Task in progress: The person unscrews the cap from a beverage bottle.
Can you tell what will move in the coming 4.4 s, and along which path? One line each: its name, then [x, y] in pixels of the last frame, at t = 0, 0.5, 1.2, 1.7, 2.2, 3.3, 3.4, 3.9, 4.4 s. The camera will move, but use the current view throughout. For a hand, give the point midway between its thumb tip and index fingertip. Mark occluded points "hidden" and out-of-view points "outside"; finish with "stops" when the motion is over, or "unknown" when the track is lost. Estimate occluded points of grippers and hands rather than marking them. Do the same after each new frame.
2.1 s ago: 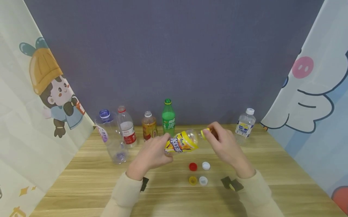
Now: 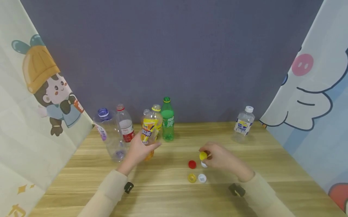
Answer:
bright yellow bottle cap: [203, 156] [198, 159] [185, 168] [180, 175] stops
left hand: [157, 138] [153, 136] [153, 136] [152, 138] [152, 141] stops
right hand: [204, 159] [200, 163] [187, 171] [183, 179] [182, 182] [221, 115] [227, 112] [249, 107] [248, 114]

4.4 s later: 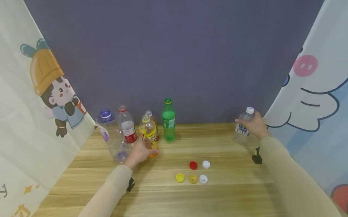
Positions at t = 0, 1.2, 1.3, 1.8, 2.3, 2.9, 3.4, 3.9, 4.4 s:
clear bottle with white and blue label: [244, 127] [237, 127] [235, 127] [225, 134] [214, 142] [200, 144] [194, 146] [190, 145] [187, 143]
white bottle cap: [250, 110] [246, 110] [243, 109] [232, 115] [225, 122] [221, 125] [216, 129] [212, 129] [209, 126]
right hand: [249, 115] [240, 115] [238, 115] [225, 122] [215, 130] [207, 133] [200, 136] [195, 137] [195, 133]

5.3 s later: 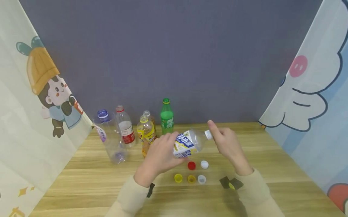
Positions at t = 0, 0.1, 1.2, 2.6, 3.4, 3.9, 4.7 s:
clear bottle with white and blue label: [185, 144] [186, 145] [185, 147] [181, 151] [180, 148] stops
left hand: [185, 149] [186, 149] [186, 150] [186, 157] [183, 153] [181, 148] [181, 149]
right hand: [217, 134] [215, 135] [214, 139] [210, 143] [210, 141] [209, 138] [208, 139]

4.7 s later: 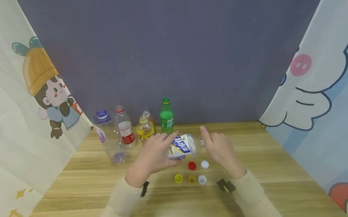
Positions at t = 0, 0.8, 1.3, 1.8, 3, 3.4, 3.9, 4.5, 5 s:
white bottle cap: hidden hidden hidden [204, 146] [201, 137] [199, 136] [199, 134] stops
left hand: [182, 149] [183, 150] [183, 150] [185, 158] [180, 147] stops
right hand: [208, 140] [211, 139] [211, 141] [212, 147] [206, 138] [203, 139] [201, 138] [202, 130] [199, 135]

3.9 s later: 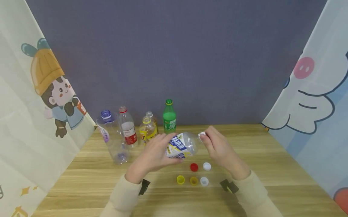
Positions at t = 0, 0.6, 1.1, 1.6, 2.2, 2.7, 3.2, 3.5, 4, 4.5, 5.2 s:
right hand: [204, 139] [205, 131] [202, 137] [203, 137] [205, 137] stops

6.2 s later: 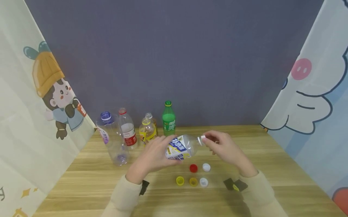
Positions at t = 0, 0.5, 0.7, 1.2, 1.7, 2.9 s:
white bottle cap: [203, 139] [205, 137] [206, 137] [208, 140] [210, 146] [214, 157]
left hand: [180, 150] [180, 150] [179, 150] [178, 152] [180, 150] [178, 143]
right hand: [203, 141] [205, 140] [206, 140] [209, 142] [211, 148] [217, 160]

